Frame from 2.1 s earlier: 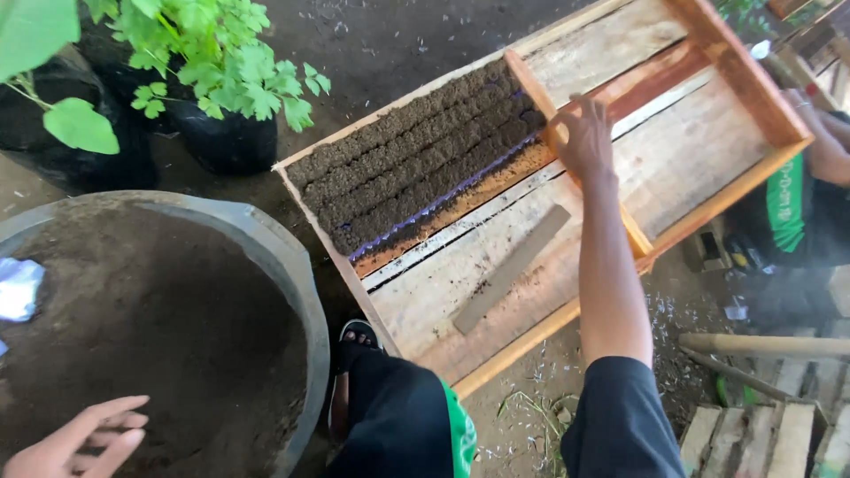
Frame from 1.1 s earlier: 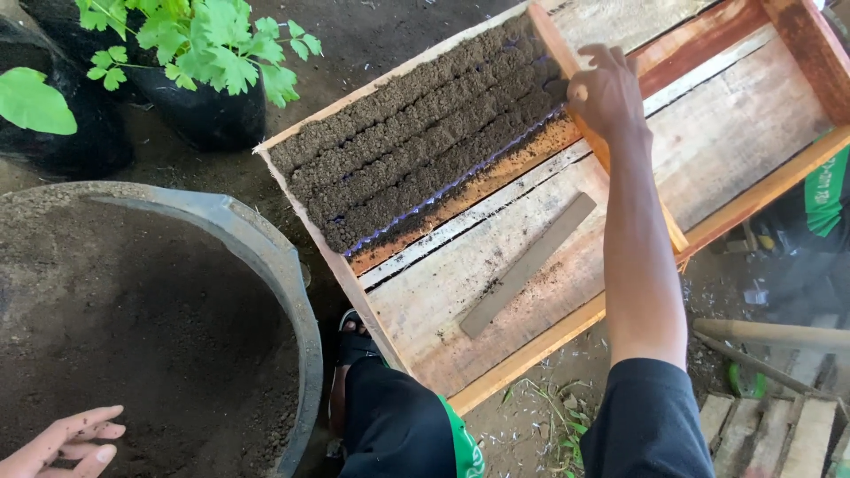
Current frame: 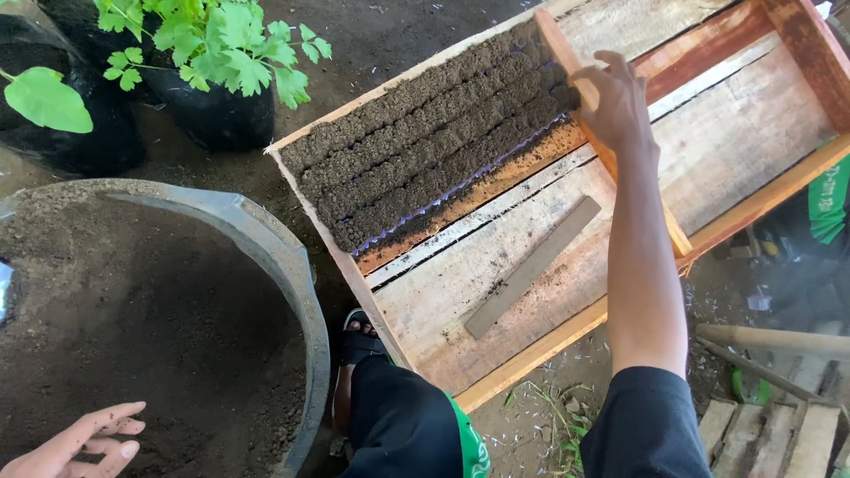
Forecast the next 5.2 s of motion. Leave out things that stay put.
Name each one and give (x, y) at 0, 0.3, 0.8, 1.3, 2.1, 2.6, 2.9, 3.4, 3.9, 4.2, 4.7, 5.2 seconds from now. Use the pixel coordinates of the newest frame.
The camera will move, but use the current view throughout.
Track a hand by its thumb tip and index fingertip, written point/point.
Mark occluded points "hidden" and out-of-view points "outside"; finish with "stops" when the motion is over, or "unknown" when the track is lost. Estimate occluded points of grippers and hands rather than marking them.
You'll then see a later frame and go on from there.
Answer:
flat wooden slat: (533, 267) (533, 267) (533, 267) (533, 267) (534, 265) (507, 193) (495, 165) (467, 184) (440, 201) (433, 204) (443, 209) (560, 267)
left hand: (130, 442)/(140, 405) (138, 438)/(142, 404) (142, 438)/(145, 402) (141, 453)/(149, 407) (165, 465)/(177, 411) outside/(165, 425) outside/(170, 427) outside/(191, 439) outside/(188, 456) outside/(194, 466) outside/(177, 475) outside
right hand: (581, 104)/(573, 79) (588, 111)/(571, 83) (563, 142)/(575, 119) (539, 128)/(584, 103) (524, 246)/(556, 257) (513, 166)/(535, 189) (520, 153)/(530, 168) (483, 178)/(478, 188) (443, 201)/(448, 217) (450, 208)/(449, 216) (438, 202)/(445, 199) (560, 257)/(572, 256)

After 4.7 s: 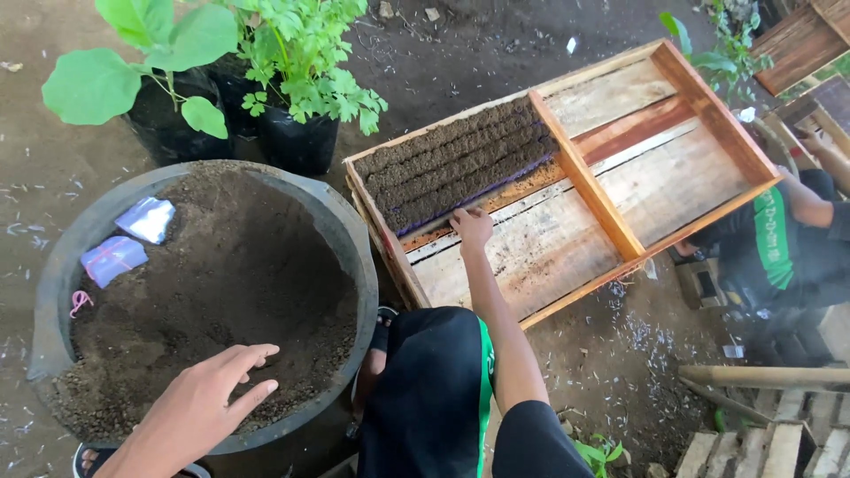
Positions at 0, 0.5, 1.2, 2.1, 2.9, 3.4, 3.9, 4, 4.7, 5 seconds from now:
flat wooden slat: (462, 211) (547, 261) (550, 282) stops
small purple plastic seedling bag: hidden hidden hidden hidden (201, 317) (191, 307) (194, 304) (201, 310) (194, 358) (198, 308)
stack of flat purple plastic bags: (146, 219) (146, 219) (146, 219) (147, 226) (198, 326) (192, 315) (195, 312) (201, 318) (166, 356) (64, 309)
left hand: (271, 385)/(279, 349) (241, 413)/(245, 361) (140, 386)/(130, 347) (146, 226)/(134, 210) (210, 306)/(208, 309) (181, 293)/(179, 299) (179, 300)/(182, 298) (180, 308)/(181, 306) (134, 338)/(144, 340) (43, 311)/(54, 319)
right hand: (457, 211)/(462, 211) (547, 259)/(556, 260) (357, 230)/(355, 193) (239, 287)/(228, 268) (202, 323)/(204, 298) (190, 295)/(193, 303) (196, 293)/(196, 292) (202, 299)/(206, 296) (190, 357)/(205, 347) (210, 304)/(201, 304)

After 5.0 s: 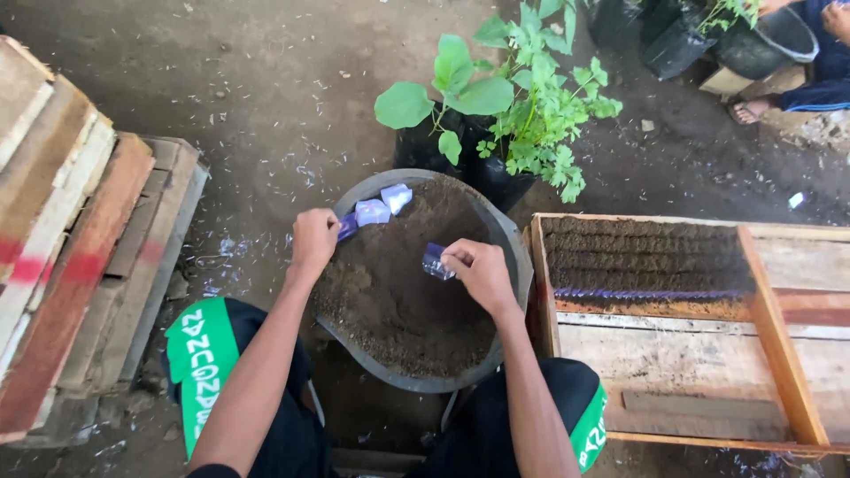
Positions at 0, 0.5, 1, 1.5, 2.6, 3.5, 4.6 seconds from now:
small purple plastic seedling bag: (437, 262) (440, 250) (442, 270) (440, 272) (424, 278) (421, 262) (430, 253)
left hand: (336, 223)/(339, 230) (434, 257)/(425, 250) (433, 277)/(427, 284) (432, 273)/(429, 283) (427, 268)/(425, 271) (413, 264)/(405, 273) (425, 262)/(425, 259)
right hand: (444, 263)/(442, 260) (445, 251)/(446, 249) (448, 273)/(444, 272) (447, 270)/(445, 272) (422, 275)/(440, 280) (435, 266)/(437, 270) (435, 254)/(439, 261)

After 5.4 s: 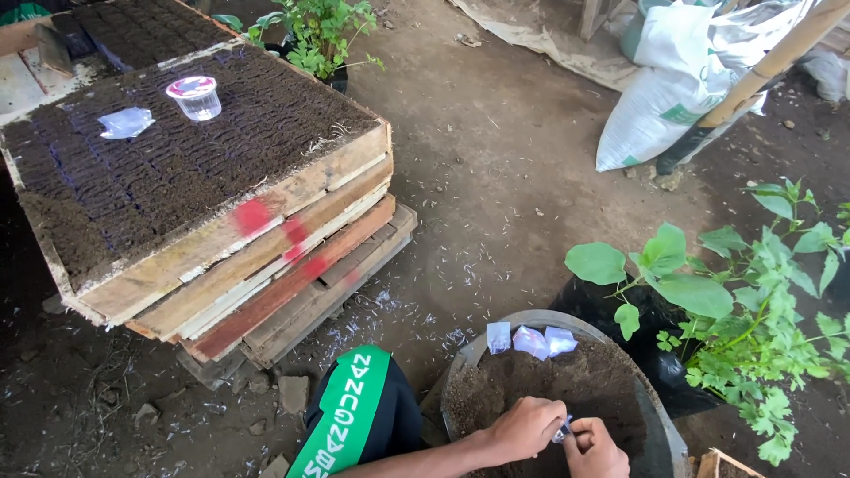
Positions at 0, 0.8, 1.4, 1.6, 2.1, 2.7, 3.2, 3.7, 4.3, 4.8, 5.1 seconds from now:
small purple plastic seedling bag: (563, 430) (545, 438) (541, 438) (542, 443) (547, 445) (552, 429) (565, 420) (562, 424) (568, 417) (568, 427) (566, 418)
left hand: (560, 417)/(553, 426) (544, 426)/(540, 434) (542, 423)/(535, 431) (542, 424)/(531, 431) (538, 434)/(533, 440) (555, 411)/(557, 417) (560, 427)/(568, 412) (569, 449)/(571, 442) (560, 428)/(572, 434) (560, 431)/(572, 447) (555, 429)/(564, 444)
right hand: (568, 436)/(572, 434) (499, 459)/(523, 446) outside/(525, 465) (544, 470)/(551, 455) (566, 444)/(563, 430) (564, 441)/(563, 419) (565, 427)/(569, 427) (581, 430)/(573, 420) (576, 431)/(579, 426) (574, 428)/(574, 420) (572, 431)/(570, 425)

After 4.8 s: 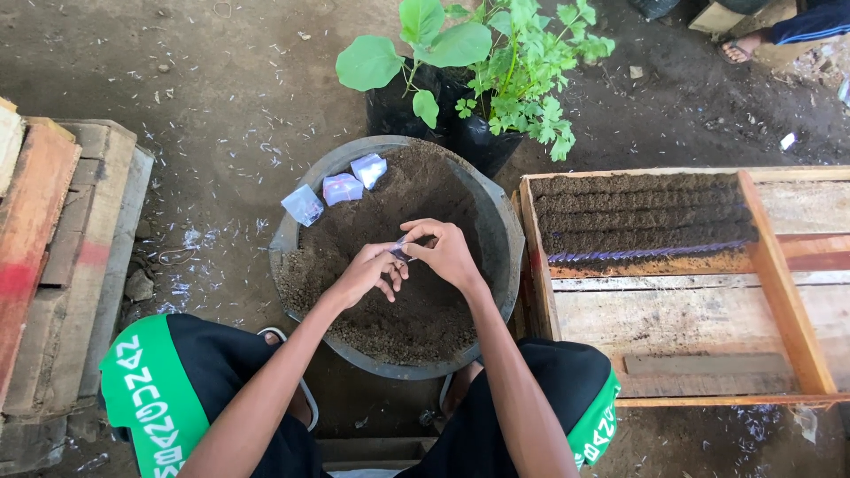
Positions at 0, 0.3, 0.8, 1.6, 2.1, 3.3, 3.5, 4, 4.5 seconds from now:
small purple plastic seedling bag: (401, 251) (396, 245) (391, 265) (389, 257) (397, 260) (402, 261) (396, 258) (394, 260) (389, 260)
left hand: (398, 258)/(414, 262) (395, 258)/(409, 263) (408, 285)/(409, 278) (399, 266)/(398, 264) (410, 282)/(404, 279) (415, 283)/(410, 277) (413, 276)/(404, 276) (416, 278)/(401, 276) (407, 273)/(410, 266)
right hand: (404, 249)/(401, 242) (401, 254)/(399, 249) (398, 270)/(393, 266) (392, 288)/(406, 277) (421, 261)/(417, 253) (415, 255)/(407, 241) (407, 264)/(407, 248) (408, 271)/(405, 267) (402, 266)/(402, 258)

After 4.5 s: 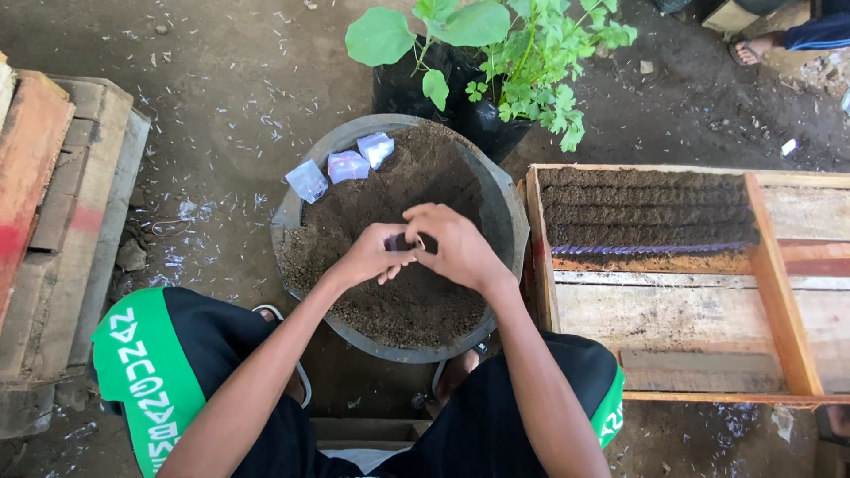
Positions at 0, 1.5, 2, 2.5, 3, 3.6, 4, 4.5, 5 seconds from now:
left hand: (414, 257)/(418, 250) (407, 259)/(400, 259) (407, 257)/(402, 256) (412, 255)/(405, 255) (407, 258)/(406, 259) (403, 244)/(403, 237) (400, 257)/(400, 249) (407, 270)/(400, 266) (406, 264)/(400, 263)
right hand: (412, 250)/(413, 241) (413, 242)/(408, 234) (417, 248)/(409, 236) (406, 254)/(404, 246) (392, 244)/(391, 241) (373, 285)/(400, 269) (406, 284)/(405, 267) (404, 242)/(401, 232) (406, 243)/(394, 228)

